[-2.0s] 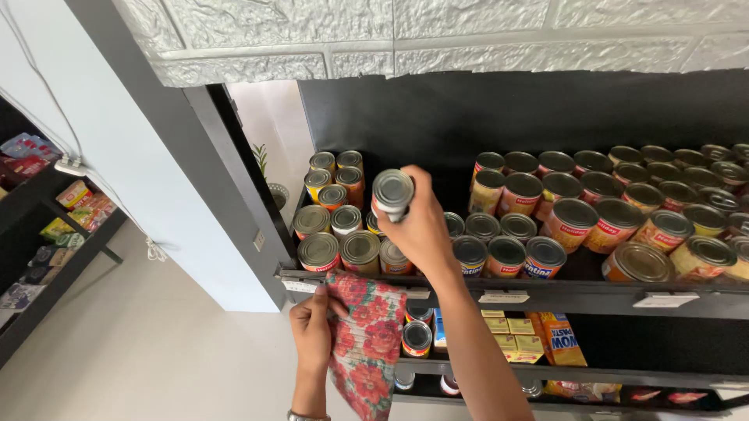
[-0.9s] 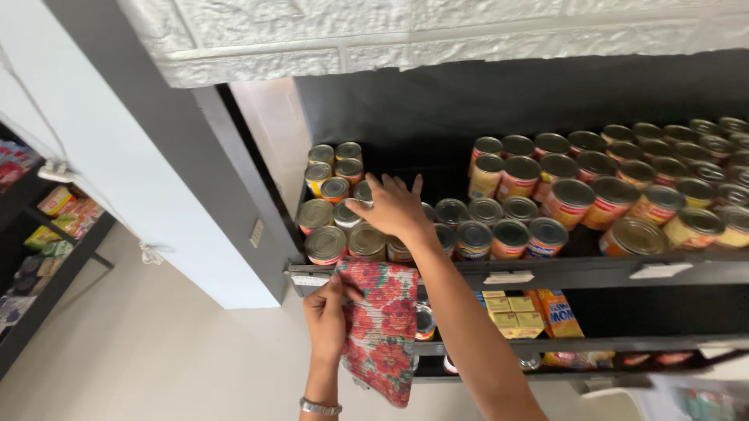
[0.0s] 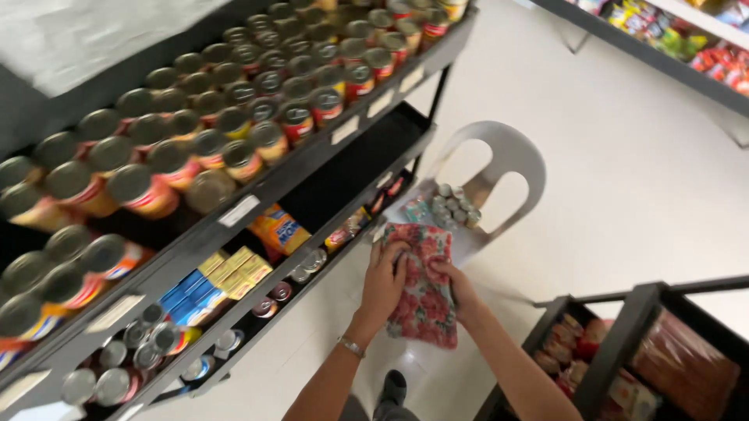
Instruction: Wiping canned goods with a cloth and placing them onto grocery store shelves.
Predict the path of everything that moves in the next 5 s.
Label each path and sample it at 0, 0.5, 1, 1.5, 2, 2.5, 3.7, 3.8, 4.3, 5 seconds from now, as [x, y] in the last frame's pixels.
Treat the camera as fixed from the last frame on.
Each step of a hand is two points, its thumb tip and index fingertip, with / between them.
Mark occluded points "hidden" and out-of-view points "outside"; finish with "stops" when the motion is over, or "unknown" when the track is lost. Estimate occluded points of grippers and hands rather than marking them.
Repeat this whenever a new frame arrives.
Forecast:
red floral cloth: [421, 284] [459, 253] [469, 246] [479, 257] [502, 243] [470, 212] [338, 294] [337, 298] [296, 312] [249, 375]
can with yellow-orange label: hidden [475, 213] [475, 213] [478, 216] [484, 223] [445, 196] [351, 339] [342, 352] [315, 396] outside
left hand: [404, 254]/[408, 245] [447, 223]/[458, 212] [446, 230]/[441, 225] [478, 227]/[484, 204] [485, 231]/[485, 212] [473, 202]/[450, 185] [371, 325]/[332, 336] [367, 335]/[318, 348] [353, 377]/outside outside
right hand: [438, 265]/[429, 263] [464, 253]/[460, 251] [472, 249]/[470, 245] [483, 258]/[480, 256] [501, 248]/[499, 245] [474, 226]/[466, 221] [363, 286]/[362, 287] [373, 297]/[343, 294] [337, 325]/[303, 325] [291, 360]/[281, 317]

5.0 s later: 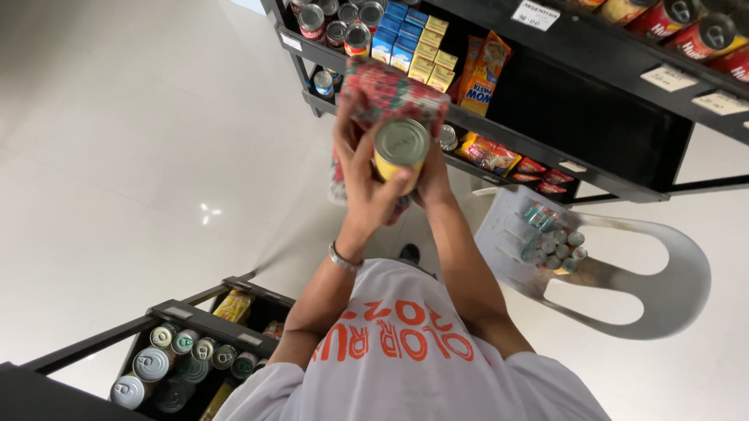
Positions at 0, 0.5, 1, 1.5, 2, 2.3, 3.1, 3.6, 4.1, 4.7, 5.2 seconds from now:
red floral cloth: [392, 103] [385, 85] [316, 69] [343, 113] [312, 53] [265, 27] outside outside outside outside [401, 114]
can with yellow-orange label: [400, 150] [373, 134] [325, 98] [334, 64] outside outside outside outside outside outside outside
left hand: [413, 175]/[395, 127] [406, 162]/[376, 102] [353, 122]/[310, 71] [336, 94]/[298, 26] [295, 23]/[293, 7] outside outside outside outside outside [400, 93]/[412, 74]
right hand: [419, 131]/[443, 109] [398, 100]/[397, 109] [364, 106]/[386, 74] [309, 88]/[334, 38] [284, 0]/outside outside outside outside outside outside [425, 151]/[419, 128]

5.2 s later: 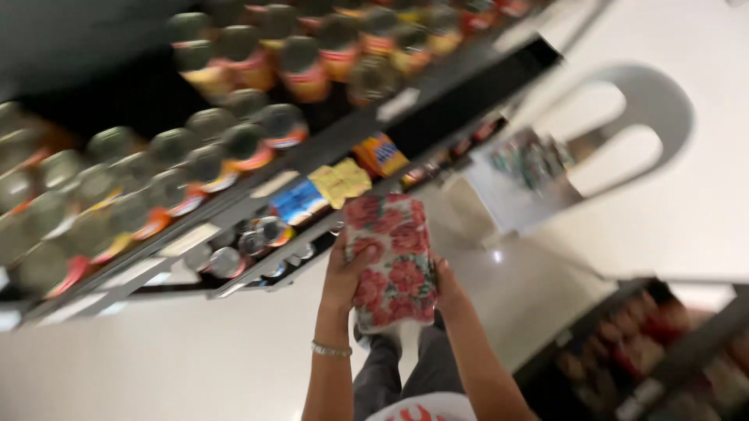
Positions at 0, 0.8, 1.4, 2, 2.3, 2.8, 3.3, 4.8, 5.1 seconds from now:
red floral cloth: [391, 260] [555, 229] [541, 193] [587, 152] [632, 130] [730, 137] outside outside outside
teal and orange twin pack of cans: [509, 160] [509, 160] [506, 160] [537, 147] [581, 142] [726, 125] outside outside outside
left hand: [376, 251]/[361, 225] [522, 185]/[513, 188] [507, 161]/[491, 167] [532, 152]/[523, 147] [635, 133]/[635, 123] [708, 146]/[703, 109] outside outside outside
right hand: [441, 261]/[409, 247] [570, 227]/[561, 228] [547, 192]/[542, 191] [578, 161]/[587, 153] [611, 143]/[632, 124] [741, 151]/[715, 157] [705, 157]/[704, 146] outside outside

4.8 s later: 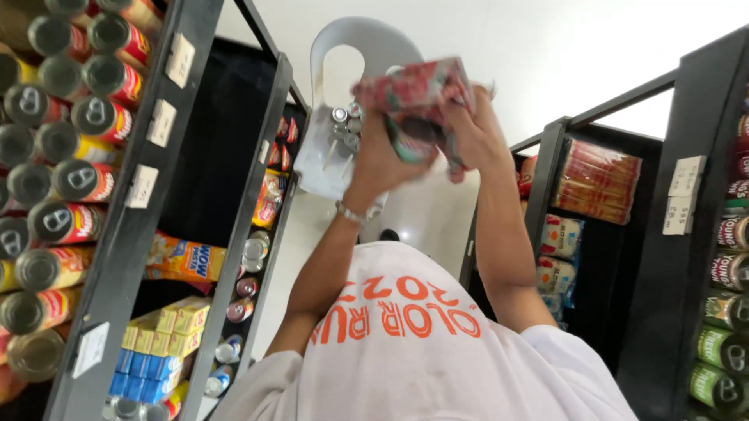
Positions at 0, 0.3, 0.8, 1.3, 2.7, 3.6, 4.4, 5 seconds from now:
red floral cloth: [415, 94] [397, 88] [391, 102] [392, 112] [425, 82] [318, 126] outside outside
teal and orange twin pack of cans: [412, 136] [401, 137] [375, 131] [399, 124] [381, 125] [297, 184] outside outside
left hand: [436, 160]/[397, 99] [434, 162]/[380, 92] [407, 144]/[359, 87] [429, 175]/[373, 81] [385, 118]/[374, 105] [294, 179]/[253, 169] outside outside
right hand: [436, 104]/[434, 104] [406, 97]/[415, 121] [394, 126]/[384, 119] [434, 95]/[420, 94] [429, 105]/[414, 119] [350, 143]/[317, 145] [264, 412]/[265, 420] outside

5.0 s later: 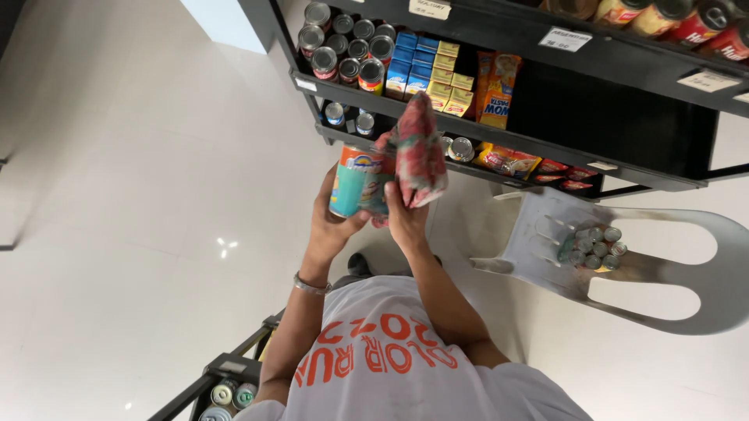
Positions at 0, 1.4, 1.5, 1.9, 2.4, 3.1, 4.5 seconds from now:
red floral cloth: [418, 152] [448, 147] [447, 128] [437, 116] [433, 149] [397, 124] [247, 235]
teal and orange twin pack of cans: [360, 184] [417, 181] [421, 181] [431, 191] [431, 216] [412, 176] [213, 164]
left hand: [371, 219]/[345, 159] [433, 182]/[401, 146] [444, 174]/[411, 142] [436, 201]/[405, 163] [429, 225]/[394, 153] [384, 165]/[371, 149] [207, 182]/[208, 184]
right hand: [381, 186]/[414, 155] [462, 210]/[435, 127] [439, 169]/[447, 110] [464, 187]/[439, 153] [454, 231]/[430, 180] [426, 169]/[440, 109] [216, 160]/[208, 120]

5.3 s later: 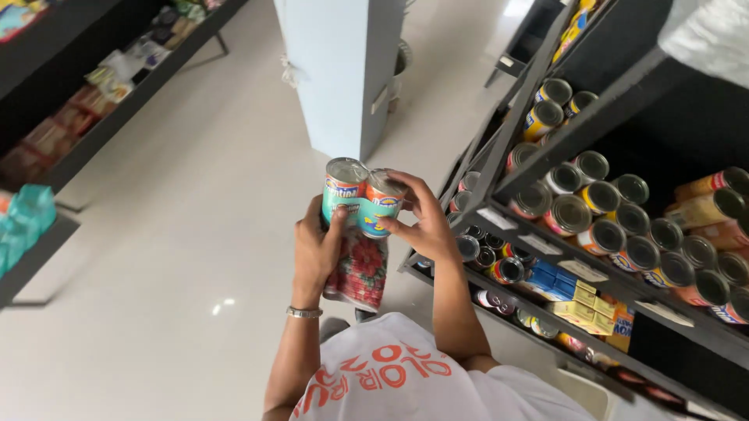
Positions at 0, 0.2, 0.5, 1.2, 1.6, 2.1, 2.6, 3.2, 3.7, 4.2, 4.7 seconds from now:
red floral cloth: [358, 267] [335, 199] [299, 98] [393, 71] [431, 45] [416, 48] [436, 46] [454, 58] [447, 57] [447, 65] [441, 73]
teal and orange twin pack of cans: [363, 199] [355, 137] [343, 53] [456, 50] [491, 26] [464, 45] [507, 43] [573, 51] [616, 62] [606, 104] [597, 75]
left hand: [346, 211]/[338, 198] [338, 147]/[326, 127] [323, 51]/[329, 35] [429, 54]/[455, 41] [465, 32]/[495, 20] [439, 53]/[481, 40] [452, 45]/[508, 28] [483, 46]/[523, 45] [478, 40]/[502, 49] [478, 51]/[503, 57] [465, 64]/[490, 71]
right hand: [375, 224]/[389, 172] [369, 169]/[399, 110] [342, 89]/[397, 51] [442, 58]/[496, 54] [469, 27]/[516, 32] [446, 43]/[486, 45] [488, 48]/[523, 59] [553, 57]/[579, 66] [594, 71]/[633, 75] [593, 102]/[620, 129] [563, 65]/[599, 87]

